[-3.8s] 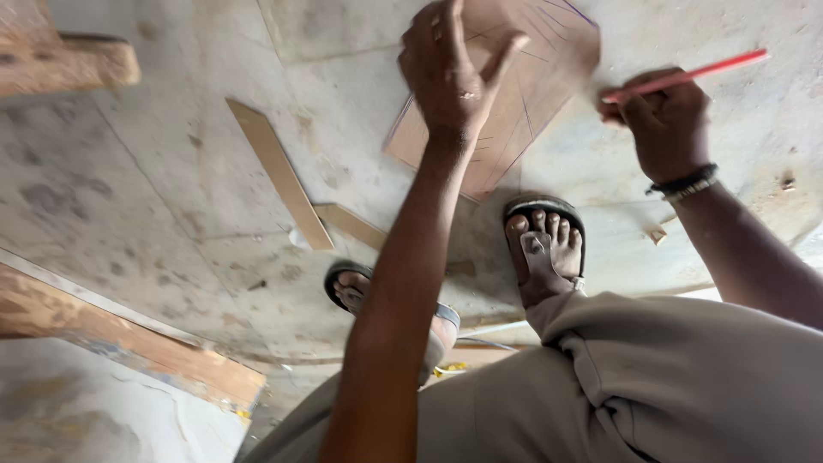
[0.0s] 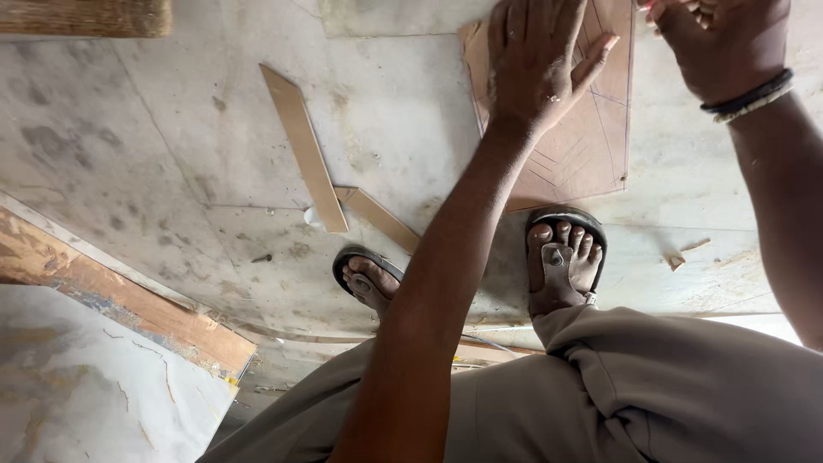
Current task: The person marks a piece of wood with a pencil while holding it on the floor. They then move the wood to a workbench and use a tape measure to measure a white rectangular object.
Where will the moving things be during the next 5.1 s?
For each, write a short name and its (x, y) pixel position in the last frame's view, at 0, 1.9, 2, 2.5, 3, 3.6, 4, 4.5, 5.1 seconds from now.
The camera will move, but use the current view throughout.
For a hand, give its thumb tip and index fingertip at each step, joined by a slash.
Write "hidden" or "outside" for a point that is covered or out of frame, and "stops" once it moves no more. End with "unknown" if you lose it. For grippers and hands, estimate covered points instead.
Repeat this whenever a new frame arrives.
plywood board with pencil lines and white back: (566, 96) hidden (564, 108) (559, 115) (519, 98) (553, 78) (550, 77) (550, 89) (545, 85)
red pencil: (646, 5) (718, 66) (712, 83) (703, 124) (705, 104) outside (714, 33) (750, 88) outside
right hand: outside (653, 88)/(659, 95) (650, 87)/(653, 98) (642, 135)/(650, 139) (647, 100)/(642, 104) outside outside (673, 83)/(673, 96) (690, 25)/(672, 12)

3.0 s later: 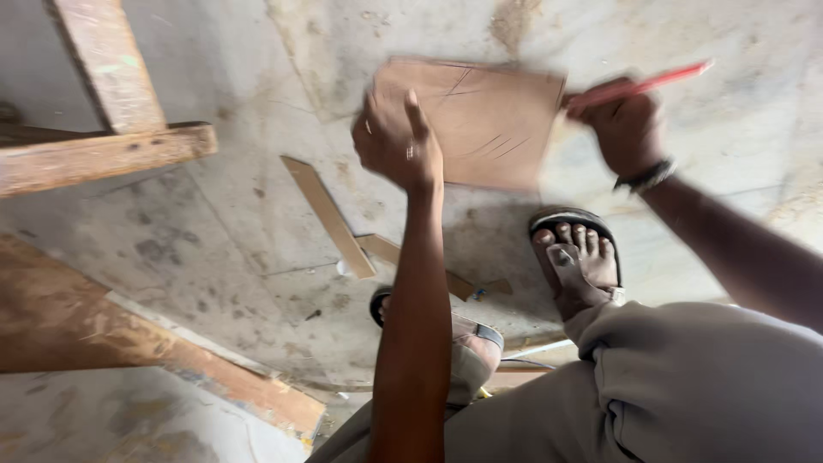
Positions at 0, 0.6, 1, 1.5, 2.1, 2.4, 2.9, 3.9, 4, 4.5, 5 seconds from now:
plywood board with pencil lines and white back: (473, 126) (491, 104) (489, 103) (490, 112) (497, 111) (380, 31) hidden hidden hidden hidden hidden
red pencil: (638, 86) (556, 2) (613, 31) (674, 62) outside outside hidden hidden hidden hidden hidden
left hand: (415, 95)/(373, 93) (534, 76)/(484, 32) (534, 72)/(481, 33) (533, 82)/(479, 40) (438, 148)/(395, 155) (248, 115)/(203, 87) unknown
right hand: (586, 97)/(584, 103) outside/(559, 1) outside/(556, 9) (607, 78)/(613, 88) (600, 31)/(585, 26) outside unknown

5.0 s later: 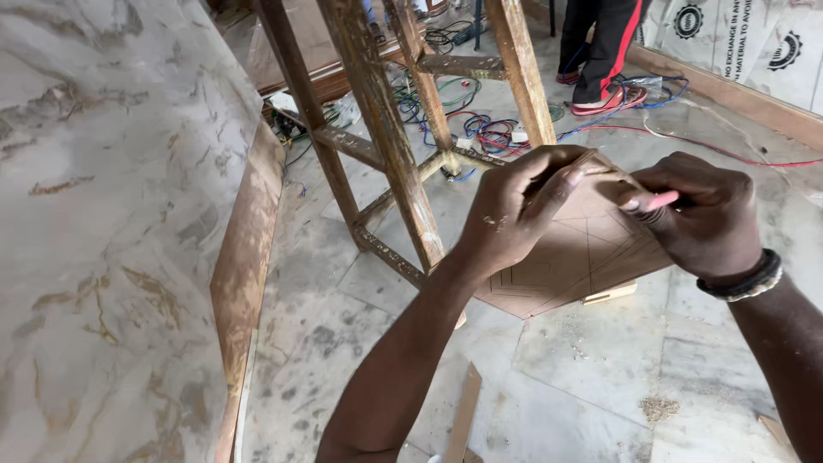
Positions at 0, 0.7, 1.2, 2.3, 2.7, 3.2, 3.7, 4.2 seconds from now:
plywood board with pencil lines and white back: (576, 247) (570, 260) (578, 256) (586, 261) (591, 248) (566, 255) (562, 238) (552, 255)
red pencil: (658, 202) (634, 233) (659, 238) (659, 192) (668, 189) (652, 173) (659, 183) (623, 205)
left hand: (579, 177)/(583, 157) (591, 166)/(580, 173) (607, 213)/(609, 183) (567, 220)/(558, 184) (561, 208)/(555, 170) (569, 175)/(548, 148) (528, 162)/(537, 180) (518, 161)/(521, 186)
right hand: (616, 203)/(628, 187) (611, 215)/(626, 197) (621, 227)/(624, 204) (615, 218)/(620, 212) (617, 214)/(626, 209) (600, 196)/(603, 197) (596, 203)/(604, 192) (582, 203)/(593, 188)

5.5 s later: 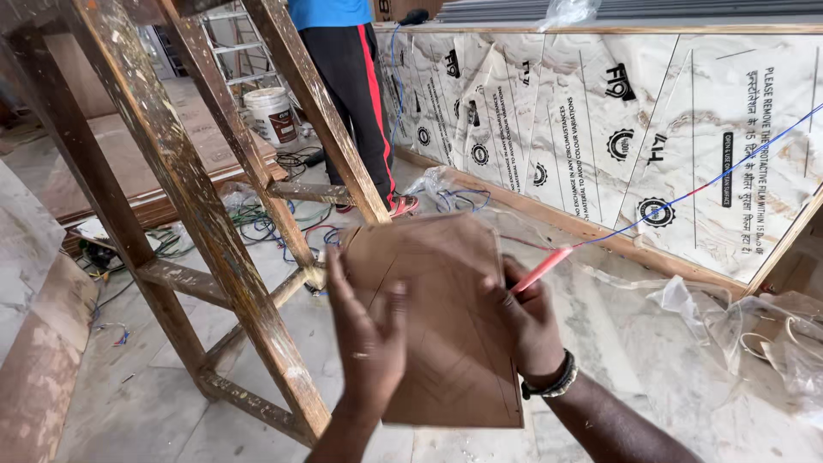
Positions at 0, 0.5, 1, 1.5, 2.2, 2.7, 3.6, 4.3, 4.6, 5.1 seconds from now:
plywood board with pencil lines and white back: (437, 319) (449, 284) (442, 320) (451, 321) (448, 339) (465, 320) (450, 324) (386, 403) (405, 394) (413, 451)
red pencil: (538, 271) (571, 303) (544, 258) (560, 290) (552, 329) (571, 311) (543, 344) (423, 444) (472, 372) (476, 441)
left hand: (401, 287)/(345, 256) (467, 316)/(383, 246) (395, 282)/(391, 275) (381, 282)/(388, 304) (369, 295)/(394, 291) (385, 291)/(405, 293) (356, 289)/(380, 299) (325, 313)/(374, 342) (320, 352)/(355, 374) outside
right hand: (488, 285)/(479, 280) (503, 295)/(505, 272) (504, 269)/(493, 272) (520, 275)/(514, 289) (526, 309)/(512, 318) (543, 288)/(531, 304) (509, 302)/(509, 297) outside/(384, 418) (441, 396)/(453, 409) (462, 457)/outside

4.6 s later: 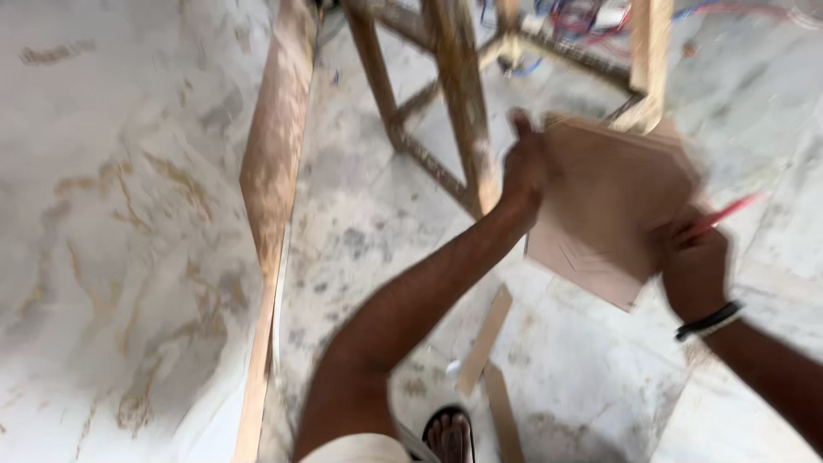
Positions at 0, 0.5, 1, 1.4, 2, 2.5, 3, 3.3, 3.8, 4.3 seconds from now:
plywood board with pencil lines and white back: (607, 208) (579, 261) (585, 258) (598, 248) (569, 267) (547, 312) (610, 245) (552, 254) (634, 270) (556, 275)
red pencil: (720, 216) (648, 279) (655, 298) (666, 295) (632, 292) (606, 311) (684, 287) (609, 273) (698, 312) (605, 299)
left hand: (524, 129)/(552, 166) (532, 281)/(531, 288) (516, 272)/(517, 281) (526, 276)/(527, 276) (522, 281)/(516, 287) (504, 316)/(500, 320) (528, 278)/(525, 272) (516, 271)/(516, 279) (522, 274)/(519, 275) (517, 293)/(504, 289)
right hand: (654, 227)/(662, 245) (629, 287)/(625, 309) (626, 301)/(632, 303) (636, 304)/(639, 302) (627, 305)/(608, 314) (604, 322)/(592, 338) (641, 297)/(635, 295) (611, 278)/(607, 286) (636, 311)/(637, 300) (582, 322)/(598, 310)

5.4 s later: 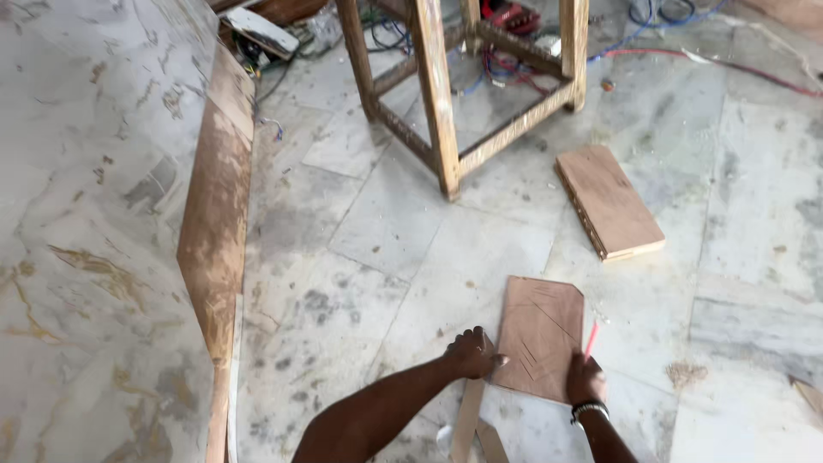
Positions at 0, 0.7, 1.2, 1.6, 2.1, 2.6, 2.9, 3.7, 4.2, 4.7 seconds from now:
plywood board with pencil lines and white back: (540, 337) (504, 332) (497, 335) (485, 335) (612, 264) (584, 279) (571, 293) (542, 355) (512, 374) (524, 379)
red pencil: (590, 342) (532, 336) (550, 341) (526, 361) (531, 390) (531, 390) (531, 390) hidden hidden hidden
left hand: (507, 360)/(476, 329) (517, 352)/(494, 336) (467, 347)/(469, 355) (451, 349)/(456, 351) (544, 284)/(540, 290) (546, 301)/(529, 308) (534, 310)/(524, 331) (506, 338)/(489, 318) (478, 333)/(482, 353) (493, 368)/(489, 371)
right hand: (578, 345)/(579, 360) (523, 355)/(514, 361) (553, 356)/(553, 353) (524, 365)/(528, 367) (607, 319)/(599, 322) (607, 325)/(597, 342) (596, 336)/(587, 356) (567, 358)/(559, 349) (546, 364)/(531, 355) (569, 357)/(567, 349)

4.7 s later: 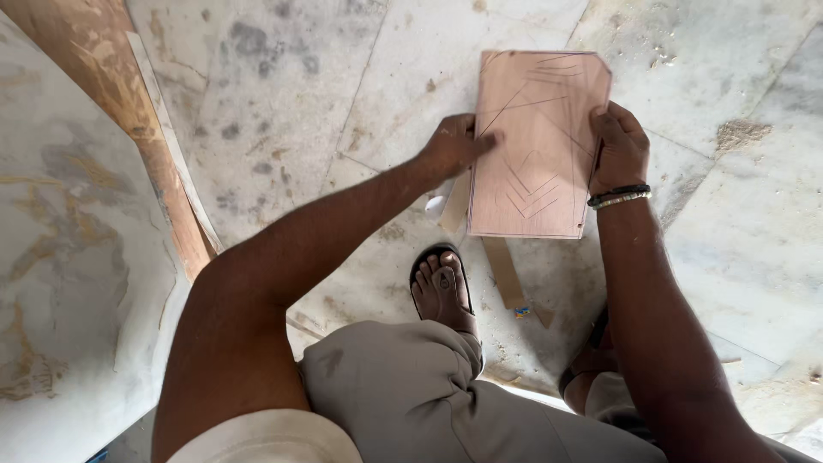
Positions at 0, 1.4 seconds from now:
plywood board with pencil lines and white back: (538, 144) (421, 177)
left hand: (501, 132)/(492, 134) (467, 164)/(449, 136)
right hand: (602, 114)/(600, 102) (539, 164)/(547, 162)

